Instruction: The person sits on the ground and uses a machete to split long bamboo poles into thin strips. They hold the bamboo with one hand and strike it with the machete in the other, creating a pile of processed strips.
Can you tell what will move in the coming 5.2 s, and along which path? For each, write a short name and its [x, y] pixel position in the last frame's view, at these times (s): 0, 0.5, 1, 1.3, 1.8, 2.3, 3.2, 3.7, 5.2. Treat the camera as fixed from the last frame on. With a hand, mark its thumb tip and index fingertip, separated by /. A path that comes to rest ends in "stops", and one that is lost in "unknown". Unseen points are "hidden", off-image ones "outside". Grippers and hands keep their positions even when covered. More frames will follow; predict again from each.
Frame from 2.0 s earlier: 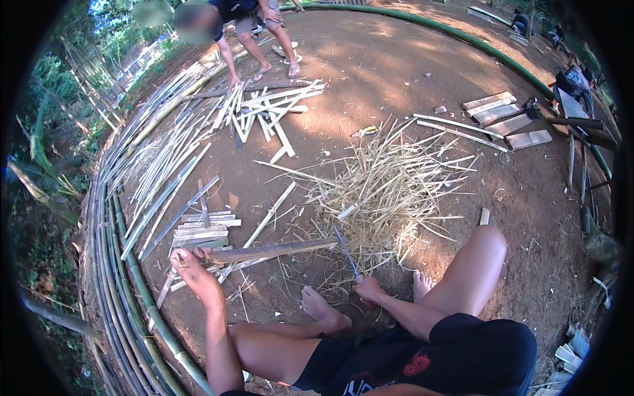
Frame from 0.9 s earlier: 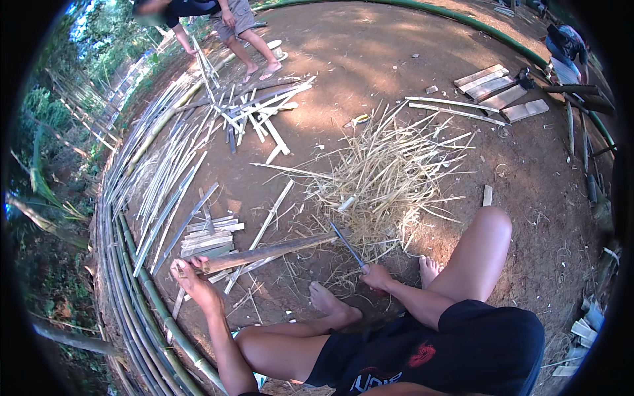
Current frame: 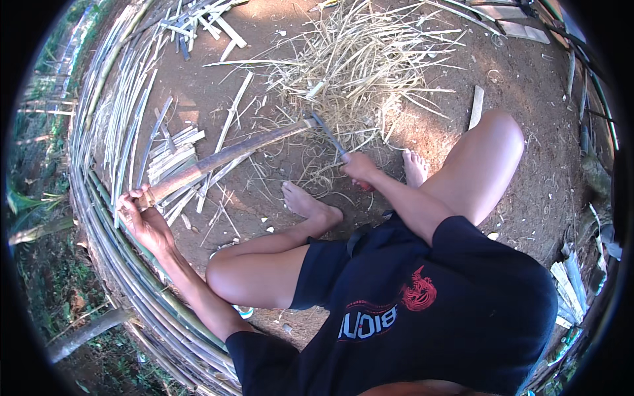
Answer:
machete: [333, 140] [305, 142] [308, 115] [270, 133] [292, 139] [302, 140] [269, 175] [338, 133] [334, 133]
flat bamboo strip: [228, 154] [224, 152] [198, 162] [203, 158] [216, 158] [219, 158] [223, 154] [222, 152] [247, 146]
left hand: [127, 207]/[127, 196] [128, 202]/[122, 183] [134, 190]/[128, 180] [137, 190]/[126, 184] [138, 208]/[134, 207] [135, 208]/[132, 207] [139, 213]/[133, 202] [138, 203]/[131, 188] [90, 196]/[124, 210]
right hand: [343, 167]/[348, 168] [332, 170]/[334, 168] [326, 154]/[331, 142] [304, 173]/[310, 162] [328, 159]/[327, 154] [338, 160]/[338, 154] [320, 180]/[317, 174] [359, 153]/[359, 150] [350, 157]/[350, 155]

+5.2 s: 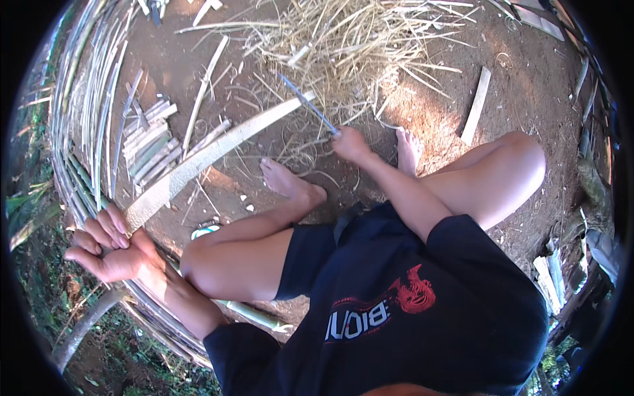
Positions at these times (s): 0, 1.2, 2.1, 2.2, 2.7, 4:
machete: [317, 112] [319, 114] [320, 122] [317, 124] [281, 133] [324, 118]
left hand: [63, 255]/[96, 256] [71, 232]/[97, 233] [67, 243]/[88, 237] [66, 243]/[87, 237] [69, 235]/[88, 225] [73, 228]/[85, 206]
right hand: [334, 139]/[334, 136] [339, 138]/[342, 136] [337, 147]/[340, 145] [335, 148]/[338, 146] [312, 166]/[316, 159] [335, 145]/[337, 144]

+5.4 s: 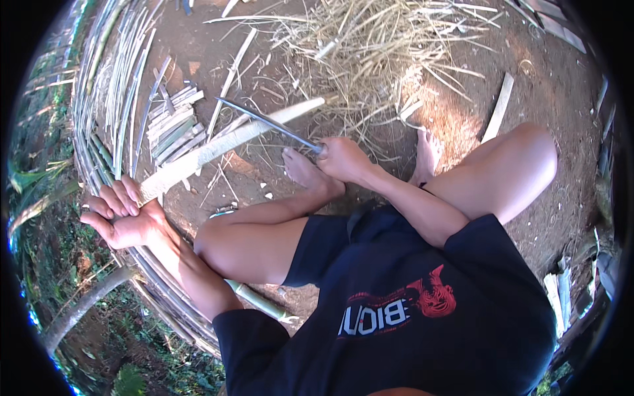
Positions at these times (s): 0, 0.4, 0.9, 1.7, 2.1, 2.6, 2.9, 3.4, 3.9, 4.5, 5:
machete: [280, 128] [287, 117] [279, 134] [343, 107] [326, 107] [299, 119] [334, 111] [355, 115] [321, 118] [320, 118] [315, 117]
flat bamboo strip: [223, 145] [226, 139] [229, 141] [226, 136] [227, 132] [229, 130] [226, 130] [222, 159] [208, 158] stops
left hand: [78, 220]/[108, 217] [80, 219]/[110, 215] [79, 221]/[110, 222] [80, 203]/[105, 209] [80, 198]/[104, 200] [81, 191]/[105, 198] [85, 187]/[103, 193] [73, 238]/[93, 242] [82, 247]/[104, 246] [86, 239]/[107, 243] [87, 237]/[107, 240]
right hand: [321, 155]/[323, 153] [326, 146]/[327, 142] [332, 147]/[334, 145] [360, 134]/[361, 135] [342, 144]/[344, 142] [342, 142]/[344, 140] [358, 140]/[361, 141] [370, 143]/[373, 147] [344, 147]/[351, 146] [338, 148]/[341, 149] [343, 142]/[348, 145]

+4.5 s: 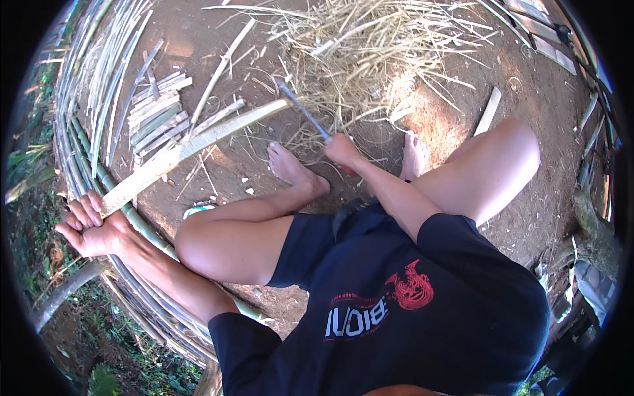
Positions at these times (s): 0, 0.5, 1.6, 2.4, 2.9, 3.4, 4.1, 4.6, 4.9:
machete: [309, 116] [303, 115] [325, 118] [315, 97] [328, 114] [323, 114] [215, 132] [220, 141] [192, 155]
flat bamboo strip: [193, 146] [195, 144] [160, 107] [292, 73] [184, 41] [167, 77] [187, 133] [211, 120] [197, 136]
right hand: [325, 147]/[327, 150] [330, 142]/[334, 145] [307, 152]/[316, 147] [323, 99]/[314, 114] [352, 146]/[357, 134] [340, 163]/[345, 159] [289, 178]/[298, 169] [305, 176]/[309, 165] [290, 184]/[299, 175]

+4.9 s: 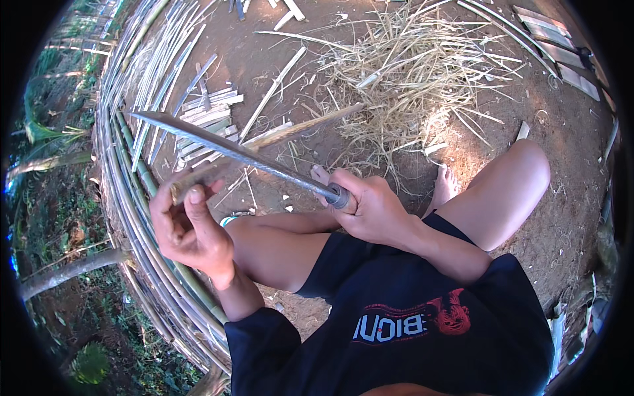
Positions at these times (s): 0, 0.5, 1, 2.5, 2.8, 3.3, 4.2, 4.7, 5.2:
machete: [253, 158] [351, 126] [367, 129] [304, 155] [301, 148] [369, 119] [380, 122] [271, 173] [296, 146]
flat bamboo strip: [267, 140] [276, 149] [273, 136] [281, 123] [276, 125] [275, 119] [273, 120] [284, 132] [277, 142]
left hand: [187, 187]/[176, 172] [194, 213]/[181, 195] [172, 195]/[164, 177] [135, 171]/[156, 179] [132, 171]/[154, 178] [133, 163]/[152, 169] [127, 161]/[150, 167] [141, 185]/[171, 202] [152, 201]/[185, 212]
right hand: [335, 197]/[344, 190] [378, 166]/[378, 164] [390, 160]/[391, 157] [359, 168]/[358, 159] [356, 172]/[354, 165] [375, 151]/[377, 147] [385, 154]/[387, 156] [338, 194]/[333, 180] [347, 184]/[341, 175]

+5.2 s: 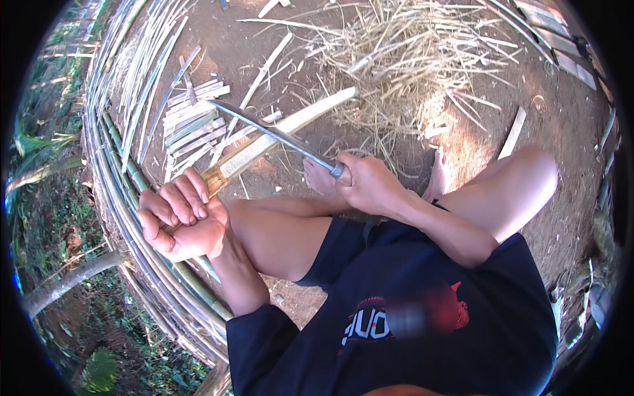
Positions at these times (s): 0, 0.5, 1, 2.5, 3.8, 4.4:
machete: [287, 140] [294, 148] [358, 104] [308, 127] [309, 136] [372, 108]
flat bamboo strip: [266, 142] [280, 135] [276, 116] [261, 132] [276, 134] [282, 114]
left hand: [138, 220]/[174, 227] [139, 227]/[174, 233] [118, 190]/[150, 204] [128, 199]/[158, 212] [141, 218]/[172, 225] [119, 185]/[151, 200]
right hand: [343, 179]/[336, 169] [360, 167]/[359, 161] [378, 135]/[377, 136] [347, 166]/[349, 162] [366, 159]/[366, 153] [393, 141]/[393, 141]

